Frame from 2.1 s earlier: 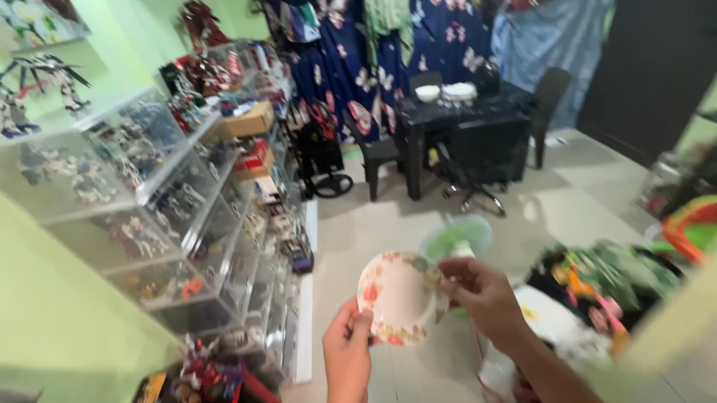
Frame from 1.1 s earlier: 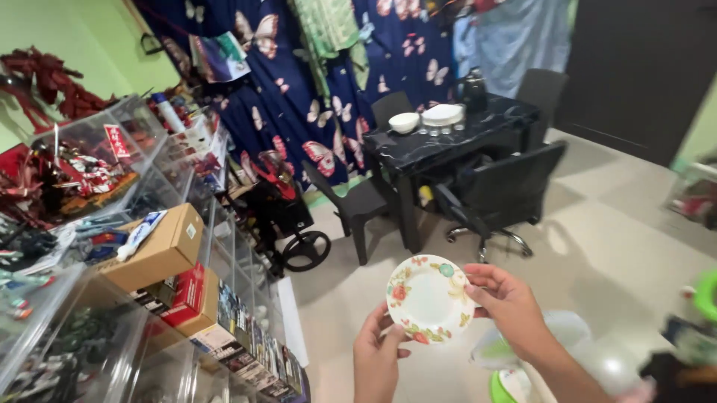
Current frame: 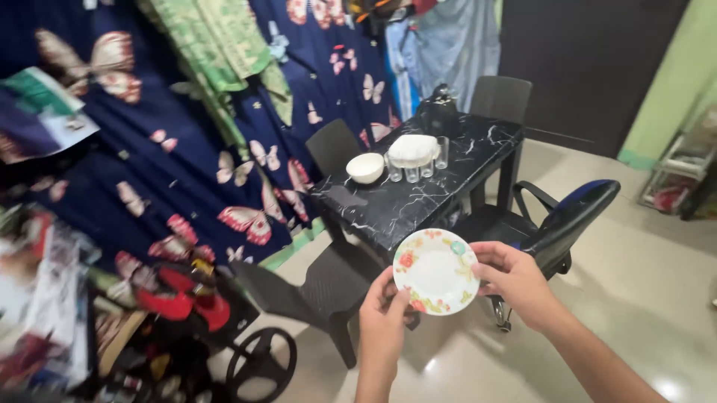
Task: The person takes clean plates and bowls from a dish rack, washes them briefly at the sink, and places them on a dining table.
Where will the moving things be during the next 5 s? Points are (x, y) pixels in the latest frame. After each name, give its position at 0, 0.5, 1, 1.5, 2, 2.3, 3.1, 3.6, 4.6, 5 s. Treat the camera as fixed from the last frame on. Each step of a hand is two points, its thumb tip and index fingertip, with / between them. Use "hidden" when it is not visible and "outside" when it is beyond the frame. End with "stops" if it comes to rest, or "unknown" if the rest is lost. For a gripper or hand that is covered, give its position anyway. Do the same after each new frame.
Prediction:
small floral saucer: (436, 271) (387, 188) (387, 180) (393, 185) (391, 174) (385, 166) hidden hidden hidden hidden
left hand: (406, 289)/(397, 268) (372, 204)/(365, 197) (375, 191)/(374, 191) (387, 194)/(382, 193) (392, 187)/(394, 182) (412, 164)/(414, 160) outside unknown
right hand: (474, 266)/(466, 251) (407, 184)/(405, 182) (405, 182)/(403, 179) (410, 194)/(413, 192) (412, 190)/(413, 192) (436, 172)/(437, 173) outside unknown

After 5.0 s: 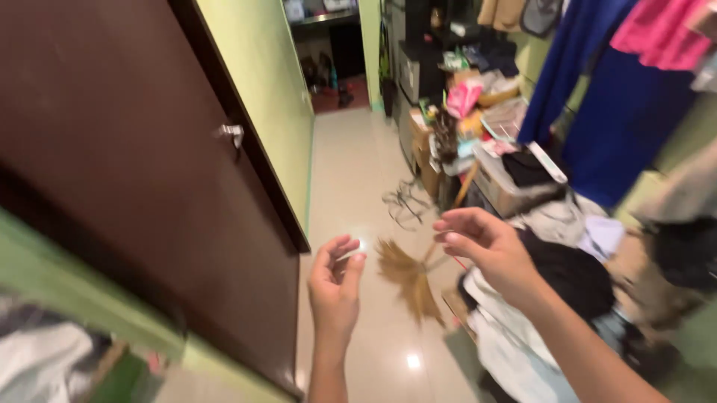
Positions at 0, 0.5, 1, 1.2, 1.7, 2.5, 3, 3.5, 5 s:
left hand: (359, 255)/(349, 238) (361, 137)/(358, 129) (342, 66)/(340, 63) (330, 69)/(329, 67) (318, 30)/(318, 28) (311, 10)/(311, 10) outside outside outside
right hand: (452, 237)/(445, 220) (426, 133)/(426, 126) (390, 60)/(388, 57) (370, 63)/(369, 60) (355, 30)/(355, 28) (337, 8)/(337, 7) outside outside outside

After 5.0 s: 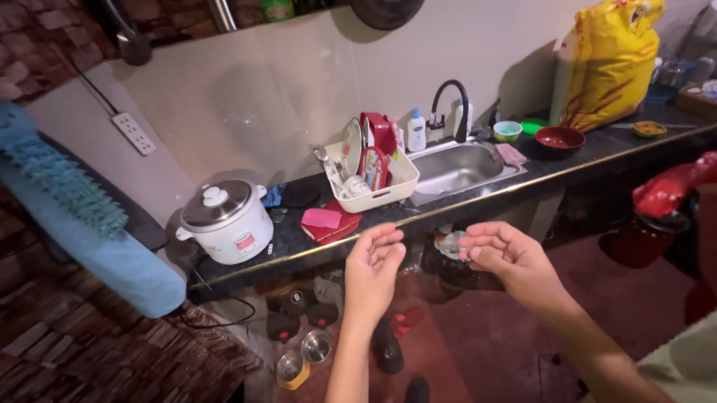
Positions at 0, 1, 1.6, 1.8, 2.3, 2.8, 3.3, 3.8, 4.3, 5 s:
red oval lid with printed label: (375, 170) (375, 170) (375, 170) (375, 170) (374, 169) (415, 134) (415, 128) (388, 158) (380, 168) (384, 166)
large floral plate: (352, 146) (352, 146) (352, 146) (352, 146) (352, 146) (352, 146) (352, 146) (352, 146) (352, 135) (341, 134)
glass pot lid: hidden hidden hidden hidden (365, 140) (365, 140) (365, 140) (365, 140) (365, 140) (348, 126)
left hand: (399, 248)/(393, 227) (360, 201)/(355, 189) (330, 160)/(329, 152) (326, 167)/(325, 159) (330, 163)/(327, 155) (364, 169)/(353, 161) (362, 169)/(352, 172) (358, 187)/(355, 184) (362, 137)/(357, 129) (361, 135)/(361, 122)
right hand: (478, 249)/(469, 233) (422, 198)/(418, 189) (391, 154)/(390, 149) (395, 154)/(395, 150) (383, 166)/(388, 165) (435, 125)/(433, 123) (433, 118)/(430, 115) (404, 146)/(402, 145) (391, 167)/(390, 161) (404, 146)/(396, 126)

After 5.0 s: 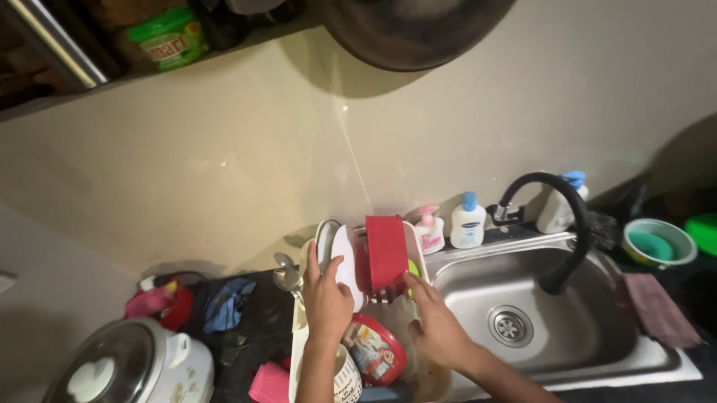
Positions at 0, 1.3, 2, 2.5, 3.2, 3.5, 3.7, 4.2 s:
red oval lid with printed label: (374, 349) (374, 349) (374, 349) (374, 349) (374, 349) (353, 348) (326, 347) (366, 373)
large floral plate: (317, 252) (324, 256) (306, 275) (340, 268) stops
glass pot lid: (327, 244) (327, 257) (319, 277) (346, 260) (347, 268) (347, 268) (347, 268) hidden
white plate: (345, 266) (343, 271) (353, 268) (351, 252) (356, 264) stops
left hand: (338, 286)/(341, 258) (327, 294)/(318, 257) (288, 302)/(276, 275) (305, 312)/(304, 291) (322, 318)/(310, 293) (323, 317)/(314, 293) (323, 318)/(321, 299) (423, 308)/(408, 286)
right hand: (416, 324)/(407, 273) (410, 240)/(415, 222) (342, 291)/(341, 267) (326, 303)/(322, 265) (373, 308)/(376, 284) (354, 335)/(357, 317) (333, 374)/(322, 336) (488, 366)/(498, 320)

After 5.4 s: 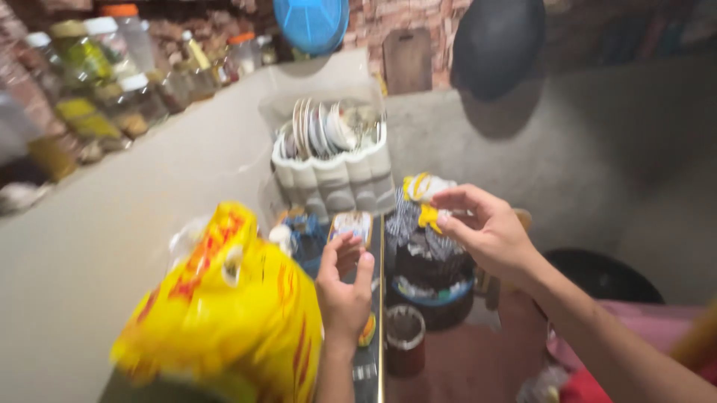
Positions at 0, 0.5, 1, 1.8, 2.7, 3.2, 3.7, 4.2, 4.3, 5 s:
small floral saucer: hidden hidden hidden (278, 142) (272, 129) (306, 175) (316, 367) outside outside outside
left hand: (366, 255)/(352, 235) (343, 192)/(335, 181) (336, 154)/(328, 150) (282, 151)/(277, 149) (263, 129)/(258, 132) (298, 188)/(295, 189) (335, 402)/outside outside outside outside
right hand: (443, 219)/(436, 199) (392, 162)/(388, 152) (368, 137)/(363, 131) (348, 134)/(347, 129) (350, 138)/(348, 135) (329, 157)/(318, 159) (310, 322)/(295, 330) outside outside outside

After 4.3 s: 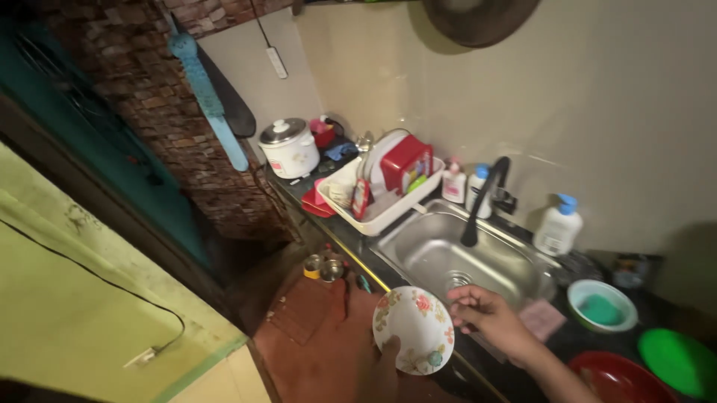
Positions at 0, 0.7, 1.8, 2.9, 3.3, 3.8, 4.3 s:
small floral saucer: (413, 330) (449, 267) (471, 251) (443, 223) (418, 214) (325, 158) (238, 171)
left hand: (395, 340)/(389, 322) (434, 259)/(439, 261) (464, 253)/(474, 259) (425, 222)/(431, 228) (408, 217)/(412, 218) (299, 177)/(308, 175) (209, 196)/(214, 193)
right hand: (458, 311)/(451, 300) (500, 248)/(501, 239) (453, 256)/(468, 237) (522, 217)/(518, 214) (450, 273)/(454, 270) (345, 162)/(346, 160) (251, 167)/(250, 166)

